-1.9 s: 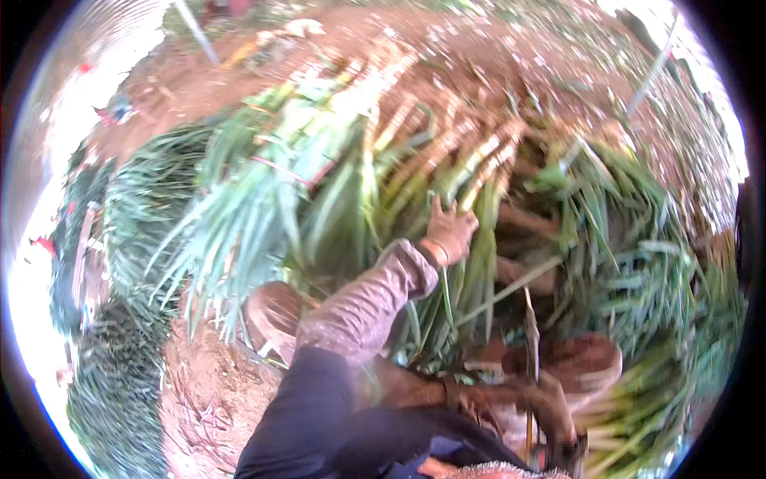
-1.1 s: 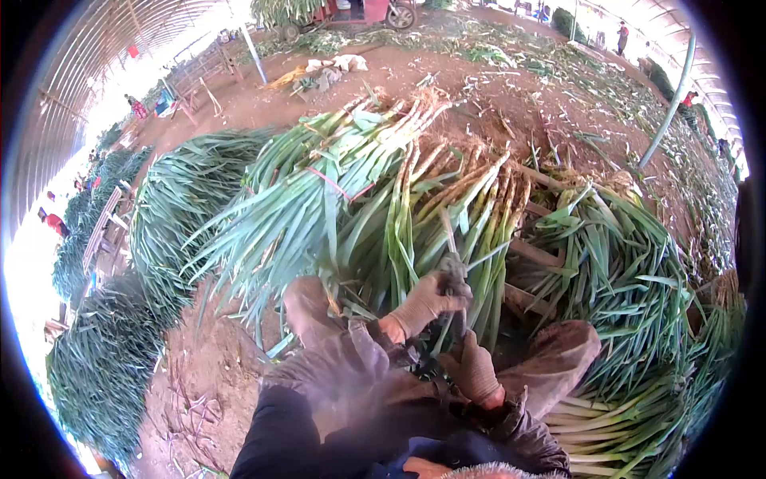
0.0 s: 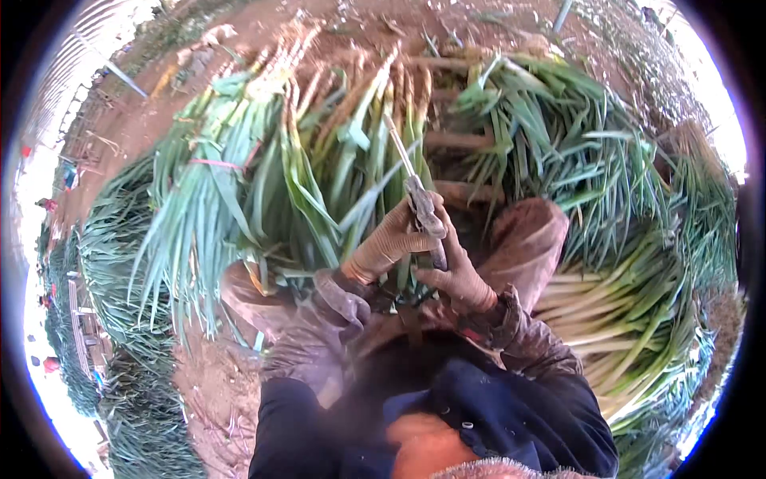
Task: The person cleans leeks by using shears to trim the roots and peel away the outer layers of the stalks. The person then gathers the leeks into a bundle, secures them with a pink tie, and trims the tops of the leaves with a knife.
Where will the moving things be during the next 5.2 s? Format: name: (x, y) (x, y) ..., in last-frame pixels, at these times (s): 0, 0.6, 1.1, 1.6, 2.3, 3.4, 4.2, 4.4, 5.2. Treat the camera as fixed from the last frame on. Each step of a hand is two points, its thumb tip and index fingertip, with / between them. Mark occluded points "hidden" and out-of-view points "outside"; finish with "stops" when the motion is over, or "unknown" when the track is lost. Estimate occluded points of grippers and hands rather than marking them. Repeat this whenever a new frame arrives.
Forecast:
metal trimming tool with hose: (425, 213) (442, 188) (447, 214) (440, 181) (446, 235) (468, 151) (464, 237) (466, 226) (459, 168)
leek: (418, 138) (418, 124) (430, 156) (429, 158) (423, 161) (431, 144) (454, 154) (454, 154) (447, 150)
left hand: (437, 241)/(440, 202) (415, 160)/(401, 142) (421, 210)/(417, 197) (418, 211)/(416, 201) (411, 206)/(408, 194) (412, 169)/(406, 165) (437, 179)/(433, 187) (436, 178)/(432, 185) (432, 179)/(427, 190)
right hand: (418, 275)/(435, 207) (443, 226)/(446, 205) (448, 243)/(455, 224) (441, 205)/(448, 201) (442, 259)/(451, 246) (460, 171)/(465, 176) (464, 265)/(468, 250) (465, 256)/(468, 243) (461, 193)/(466, 191)

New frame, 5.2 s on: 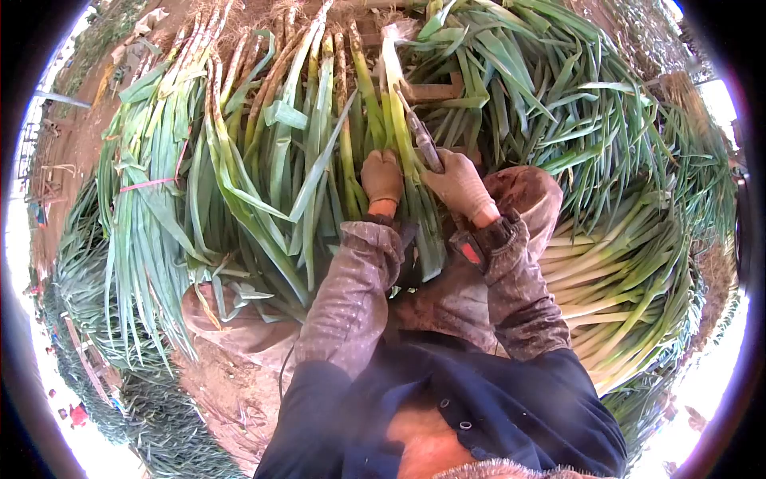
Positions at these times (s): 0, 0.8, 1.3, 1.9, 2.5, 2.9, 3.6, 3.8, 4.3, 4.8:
metal trimming tool with hose: (421, 138) (416, 62) (421, 122) (388, 98) (366, 47) (423, 67) (400, 250) (397, 229) (385, 184) (369, 116)
leek: (400, 129) (406, 108) (420, 106) (415, 135) stops
leek: (371, 108) (371, 108) (371, 108) (363, 88) (364, 83) (426, 120) (412, 108) stops
leek: (346, 144) (346, 144) (346, 144) (346, 144) (346, 144) (346, 144) (358, 160) (358, 156) (359, 151) (362, 140)
left hand: (390, 149)/(386, 162) (429, 168)/(407, 161) (440, 198)/(422, 178) (389, 126)/(369, 120) (390, 139)/(371, 125) (436, 194)/(426, 178) (370, 205)/(351, 198) (373, 207)/(352, 195) (376, 208)/(359, 197) (381, 208)/(362, 192)
right hand: (426, 172)/(433, 166) (415, 89)/(424, 93) (426, 158)/(438, 153) (395, 123)/(407, 121) (372, 72)/(384, 72) (413, 101)/(422, 106) (409, 280)/(413, 264) (405, 264)/(412, 252) (396, 215)/(406, 208) (375, 144)/(387, 141)

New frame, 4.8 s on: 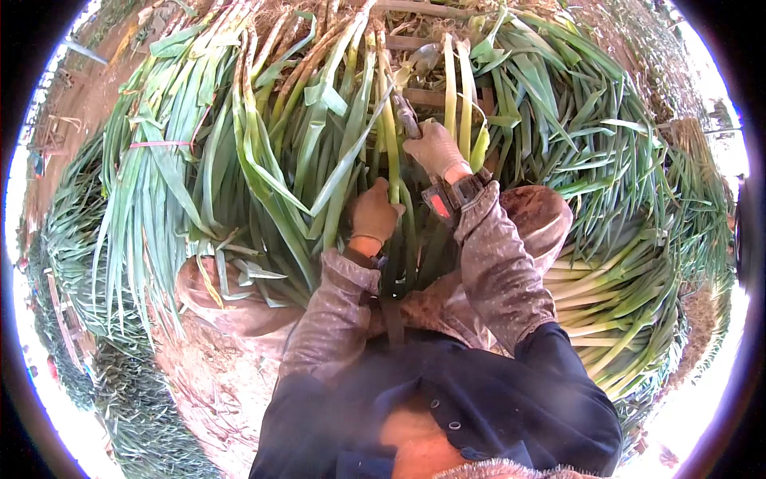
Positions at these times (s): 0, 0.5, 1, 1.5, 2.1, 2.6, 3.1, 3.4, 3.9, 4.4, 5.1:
metal trimming tool with hose: (406, 115) (418, 85) (430, 132) (435, 195) (416, 199) (399, 133) (392, 80) (437, 79) (404, 141) (423, 244) (415, 246)
leek: (390, 138) (417, 133) (440, 120) stops
leek: (363, 102) (363, 102) (363, 102) (388, 111) (384, 140) (382, 129) (382, 125) (406, 136) (410, 158) stops
leek: (329, 72) (329, 72) (329, 72) (329, 72) (329, 72) (329, 72) (329, 72) (329, 72) (335, 63) (388, 155) (376, 156)
left hand: (401, 207)/(385, 188) (432, 209)/(419, 191) (388, 123)/(378, 105) (392, 162)/(383, 145) (392, 205)/(377, 187) (392, 204)/(380, 185) (391, 205)/(381, 187) (432, 225)/(427, 201) (334, 89)/(309, 82) (375, 224)/(348, 204) (381, 212)/(344, 195)
right hand: (408, 143)/(418, 142) (418, 104)/(428, 107) (441, 168)/(447, 167) (440, 238)/(445, 226) (425, 229)/(433, 221) (404, 159)/(414, 158) (393, 104)/(404, 103) (432, 101)/(436, 108) (408, 180)/(416, 179) (429, 284)/(435, 268) (420, 282)/(426, 266)

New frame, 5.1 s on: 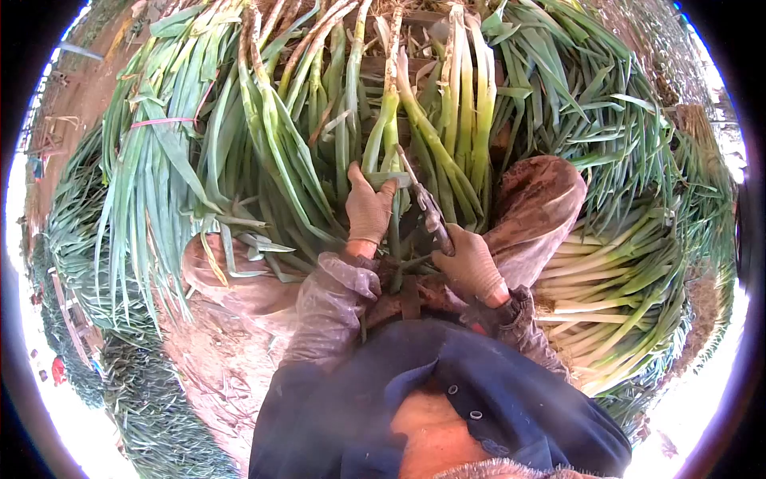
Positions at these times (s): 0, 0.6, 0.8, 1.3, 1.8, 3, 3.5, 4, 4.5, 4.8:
metal trimming tool with hose: (431, 213) (416, 123) (409, 87) (403, 62) (420, 111) (411, 137) (394, 72) (406, 58) (418, 118) (396, 119)
leek: (390, 120) (389, 113) (385, 106) (391, 102) (411, 77) stops
leek: (353, 84) (353, 84) (353, 84) (353, 84) (353, 84) (367, 85) (366, 79) (381, 76) (359, 65) (359, 65)
leek: hidden hidden hidden hidden (334, 68) (334, 68) (334, 68) (334, 68) (334, 68) (335, 37)
leek: hidden hidden hidden hidden hidden hidden hidden hidden (316, 72) (317, 47)
left hand: (395, 179)/(356, 163) (395, 184)/(362, 164) (396, 184)/(368, 162) (405, 184)/(389, 161) (399, 160)/(390, 152) (390, 159)/(369, 148) (388, 159)/(369, 146) (409, 165)/(393, 146) (347, 108)/(330, 105) (347, 74)/(332, 60)
right hand: (437, 250)/(443, 234) (419, 149)/(430, 147) (414, 120)/(424, 118) (405, 87)/(418, 85) (428, 151)/(437, 148) (421, 171)/(429, 164) (400, 97)/(409, 94) (407, 83)/(413, 84) (422, 152)/(427, 146) (399, 152)/(412, 152)

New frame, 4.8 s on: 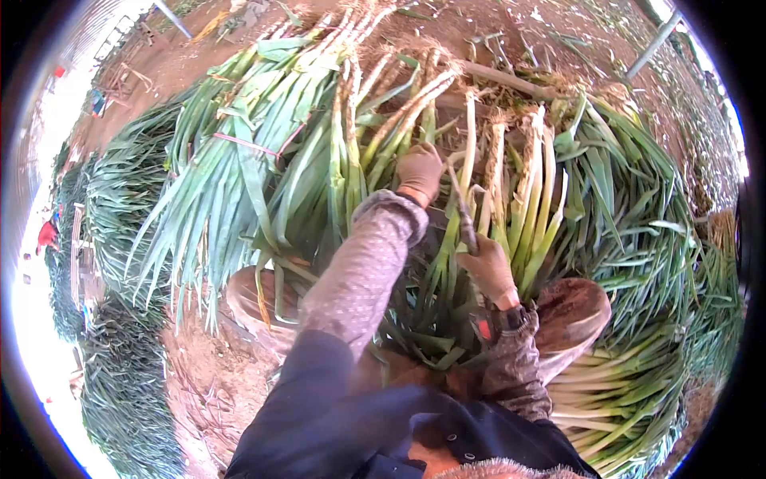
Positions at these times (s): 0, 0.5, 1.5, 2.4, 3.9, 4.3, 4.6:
metal trimming tool with hose: (466, 225) (469, 292) (468, 191) (490, 231) (454, 305) (469, 268) (480, 212)
leek: (429, 126) (443, 200) (458, 173) (475, 172) (495, 218) stops
leek: (395, 141) (408, 198) (418, 182) (418, 182) (441, 217) (453, 212) (456, 203)
leek: (409, 129) (422, 200) (443, 188) stops
left hand: (429, 162)/(419, 145) (429, 250)/(421, 236) (437, 241)/(437, 230) (474, 227)/(458, 221) (434, 254)/(408, 237) (441, 262)/(419, 242) (430, 273)/(413, 253)
right hand: (461, 256)/(471, 257) (463, 328)/(473, 319) (465, 218)/(471, 213) (486, 262)/(494, 254) (440, 339)/(457, 312) (456, 295)/(468, 279) (466, 229)/(475, 228)

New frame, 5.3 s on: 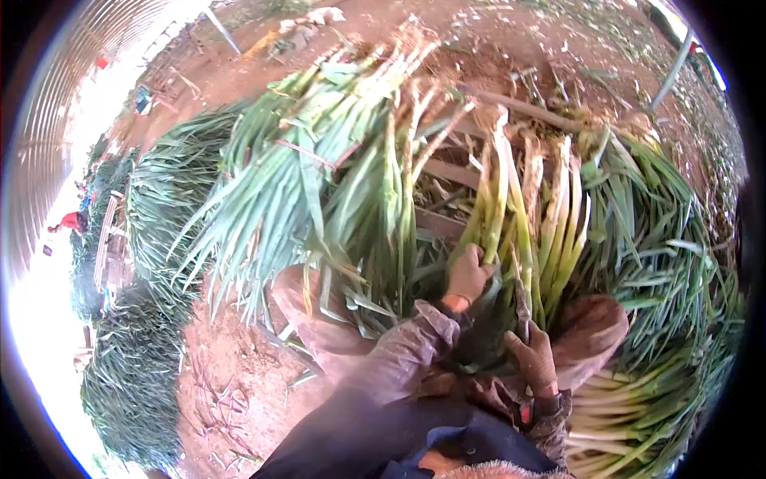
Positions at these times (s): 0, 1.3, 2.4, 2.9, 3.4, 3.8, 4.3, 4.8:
metal trimming tool with hose: (523, 305) (513, 223) (490, 268) (494, 218) (496, 187) (499, 185) (530, 184) (432, 240)
leek: (498, 210) (497, 221) (492, 230) (492, 230) (492, 230) (492, 230) (514, 211) (492, 194)
leek: (482, 204) (482, 204) (473, 223) (474, 219) (477, 215) (484, 209) (503, 216) (480, 202)
left hand: (497, 265)/(479, 254) (487, 266)/(478, 262) (461, 267)/(450, 259) (463, 268)/(454, 261) (464, 271)/(457, 263) (474, 275)/(469, 259) (509, 295)/(515, 271) (417, 244)/(399, 222)
right hand: (507, 334)/(508, 322) (500, 244)/(516, 254) (479, 291)/(497, 289) (483, 238)/(502, 241) (484, 205)/(502, 208) (487, 204)/(507, 204) (517, 199)/(522, 201) (427, 267)/(440, 258)

